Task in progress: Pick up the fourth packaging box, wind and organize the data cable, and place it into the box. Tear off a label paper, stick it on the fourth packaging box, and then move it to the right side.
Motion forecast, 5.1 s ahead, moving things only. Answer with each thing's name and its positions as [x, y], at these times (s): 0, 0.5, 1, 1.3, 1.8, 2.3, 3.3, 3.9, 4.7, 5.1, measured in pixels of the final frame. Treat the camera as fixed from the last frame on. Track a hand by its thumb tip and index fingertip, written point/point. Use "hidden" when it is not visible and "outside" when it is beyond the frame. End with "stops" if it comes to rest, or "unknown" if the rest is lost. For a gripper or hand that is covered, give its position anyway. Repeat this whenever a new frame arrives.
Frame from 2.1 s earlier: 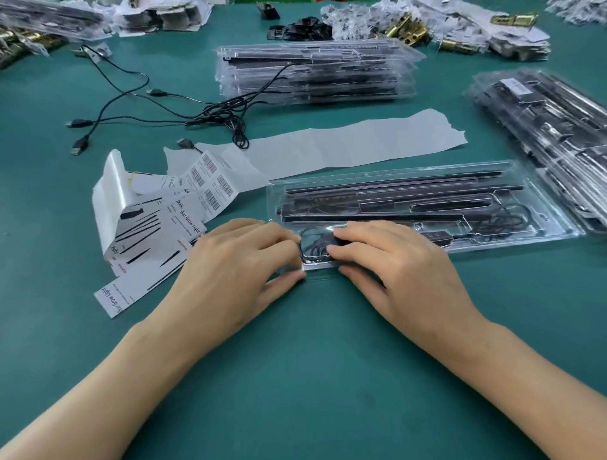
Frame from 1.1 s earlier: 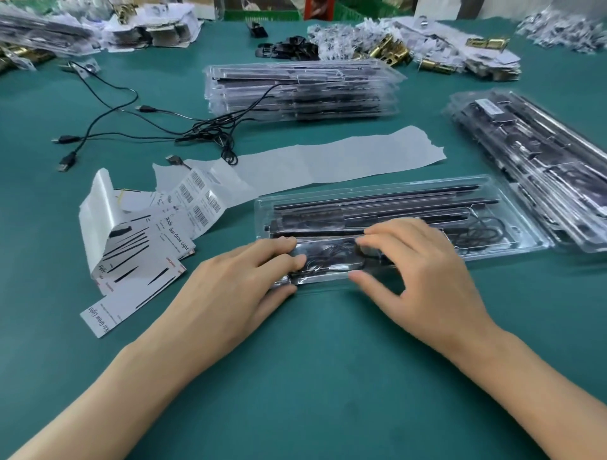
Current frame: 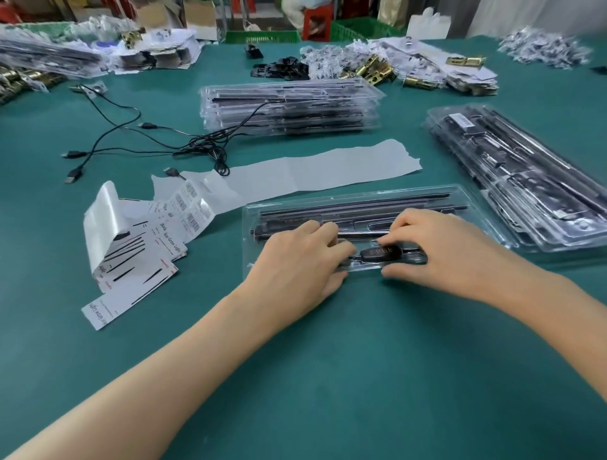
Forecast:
clear plastic blister package with black light bars and cable: [372, 228] [367, 232] [361, 232] [360, 232] [362, 230] stops
small white printed product card: [129, 292] [129, 292] [129, 292] [129, 292] [129, 292] [129, 292] [156, 295] [319, 293] [362, 297] [339, 285]
left hand: [352, 262]/[356, 244] [315, 265]/[340, 259] [349, 257]/[367, 247] [361, 265]/[373, 269] [371, 264]/[389, 261] [356, 265]/[380, 245] [186, 256]/[177, 250] [299, 250]/[307, 239] [290, 280]/[294, 252] [283, 259]/[272, 263]
right hand: [380, 268]/[375, 246] [371, 247]/[384, 229] [375, 245]/[379, 229] [371, 249]/[379, 231] [372, 247]/[379, 230] [374, 248]/[380, 229] [339, 236]/[346, 240] [314, 294]/[311, 307] [355, 298]/[353, 295] [330, 287]/[328, 283]

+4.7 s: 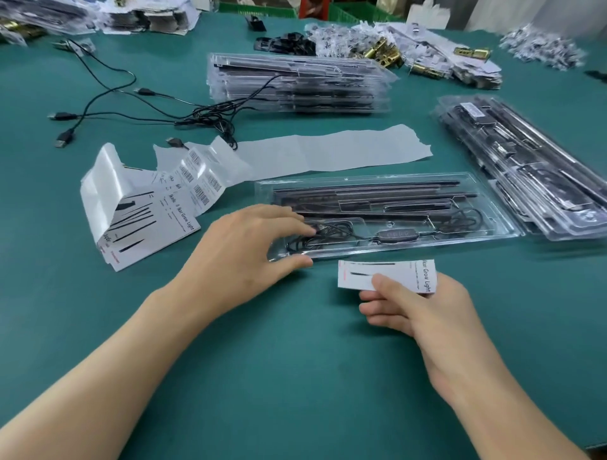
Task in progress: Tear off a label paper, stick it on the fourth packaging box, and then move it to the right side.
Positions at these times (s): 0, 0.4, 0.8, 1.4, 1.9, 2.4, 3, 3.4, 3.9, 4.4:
small white printed product card: [387, 276] [363, 264] [342, 247] [341, 242] [334, 240] [330, 233] [323, 233] [329, 233] [320, 230] [317, 229]
left hand: [312, 258]/[314, 230] [306, 236]/[292, 240] [306, 234]/[293, 237] [305, 234]/[293, 236] [304, 233]/[294, 236] [303, 236]/[293, 238] [304, 245]/[295, 244] [306, 247]/[296, 248] [275, 235]/[260, 247] [278, 230]/[284, 235]
right hand: [377, 278]/[374, 275] [351, 266]/[348, 263] [331, 254]/[318, 245] [346, 246]/[341, 250] [357, 250]/[351, 248] [358, 244]/[384, 248] [369, 231]/[356, 239] [347, 269]/[338, 250] [324, 237]/[333, 247] [295, 243]/[295, 206]

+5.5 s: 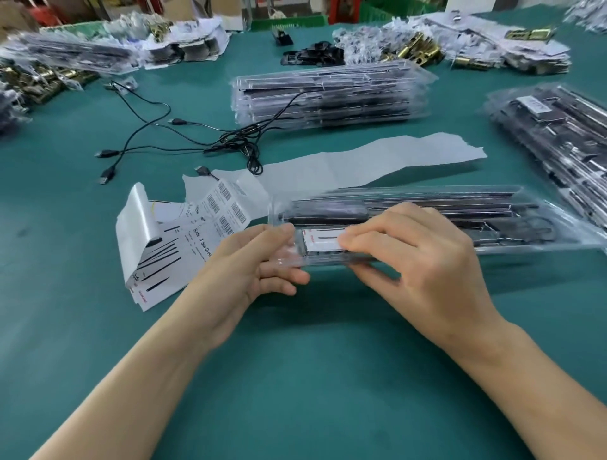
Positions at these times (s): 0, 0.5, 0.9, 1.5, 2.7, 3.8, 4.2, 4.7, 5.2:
clear plastic blister package with black light bars and cable: [432, 220] [431, 214] [428, 222] [431, 230] [423, 242] [420, 247] [421, 245] [449, 272] [451, 269]
small white printed product card: [336, 239] [339, 228] [335, 245] [333, 257] [360, 269] [363, 273] [362, 272] [368, 290] [378, 289]
left hand: [292, 227]/[296, 244] [264, 199]/[303, 239] [321, 266]/[316, 248] [319, 270]/[308, 274] [328, 286]/[326, 289] [331, 290]/[325, 295] [332, 292]/[325, 298] [333, 311]/[326, 317] [338, 319]/[354, 303]
right hand: [357, 245]/[353, 240] [362, 234]/[365, 221] [346, 261]/[358, 245] [345, 276]/[355, 275] [356, 341]/[347, 309] [405, 315]/[383, 278] [418, 330]/[383, 294] [420, 345]/[401, 327] [413, 331]/[411, 299]

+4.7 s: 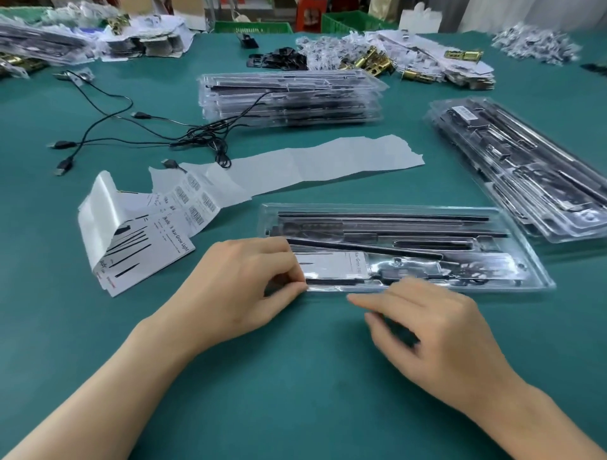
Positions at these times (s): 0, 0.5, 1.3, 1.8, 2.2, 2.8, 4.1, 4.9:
clear plastic blister package with black light bars and cable: [396, 247] [398, 246] [402, 230] [367, 153] [351, 207] [382, 233] [385, 247] [385, 247]
small white printed product card: [330, 265] [339, 265] [339, 243] [368, 188] [393, 143] hidden hidden hidden
long white label backing strip with barcodes: [239, 177] [239, 177] [239, 177] [239, 177] [239, 177] [239, 177] [226, 177] [230, 181]
left hand: [299, 285]/[293, 290] [304, 293]/[318, 278] [302, 257]/[310, 252] [222, 201]/[204, 179] [270, 215]/[275, 201] [304, 276]/[306, 232] [212, 204]/[209, 186] [213, 170]/[211, 173]
right hand: [373, 308]/[358, 294] [369, 300]/[367, 273] [419, 259]/[399, 244] [377, 164]/[376, 135] [375, 167]/[381, 168] [392, 243]/[388, 243] [222, 177]/[225, 183] [227, 174]/[226, 158]

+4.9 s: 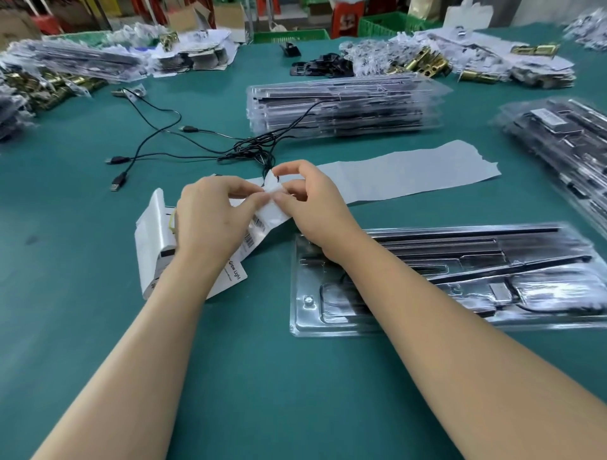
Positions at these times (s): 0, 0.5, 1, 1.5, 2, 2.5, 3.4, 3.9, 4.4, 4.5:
white barcode sticker: [263, 197] [260, 196] [224, 175] [205, 230] [316, 362] [343, 351] [359, 266] [358, 278] [360, 297] [359, 298]
long white label backing strip with barcodes: [281, 199] [277, 196] [280, 191] [295, 192] stops
left hand: [264, 188]/[261, 191] [260, 188]/[261, 190] [215, 161]/[223, 163] [228, 174]/[255, 213] [342, 309]/[326, 312] [356, 316]/[312, 296] [331, 261]/[331, 274] [337, 270]/[332, 282] [343, 284]/[337, 297] [341, 284]/[335, 297]
right hand: [278, 192]/[277, 174] [279, 199]/[276, 159] [284, 204]/[272, 180] [290, 163]/[277, 159] [336, 298]/[330, 295] [343, 327]/[342, 314] [380, 251]/[380, 261] [373, 273]/[378, 274] [377, 286]/[384, 296] [376, 289]/[384, 297]

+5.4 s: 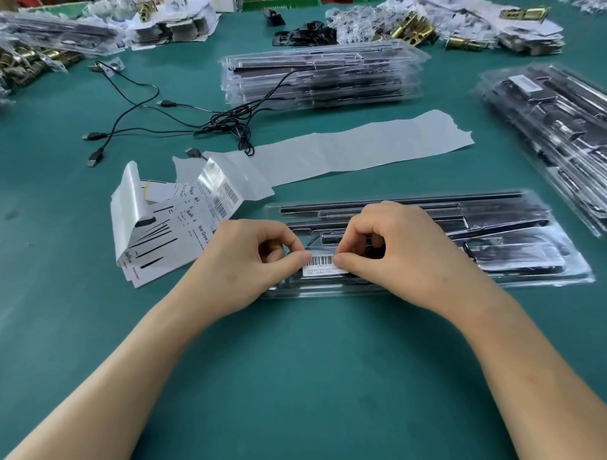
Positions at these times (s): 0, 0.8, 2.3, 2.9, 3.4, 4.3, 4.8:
clear plastic blister package with black light bars and cable: [421, 244] [421, 244] [421, 244] [419, 245] [436, 257] [487, 217] outside
small white printed product card: hidden hidden hidden hidden [519, 310] [522, 282] hidden
white barcode sticker: [324, 265] [325, 263] [325, 264] [326, 263] [327, 256] [392, 119] [513, 1]
left hand: [306, 256]/[295, 263] [321, 244]/[300, 220] [316, 245]/[299, 212] [321, 274]/[308, 216] [321, 278]/[303, 192] [425, 190]/[433, 211] [486, 170]/[498, 159]
right hand: [335, 259]/[345, 263] [327, 242]/[347, 232] [338, 243]/[346, 227] [369, 228]/[383, 199] [389, 229]/[425, 197] [468, 228]/[472, 137] [553, 103]/[597, 19]

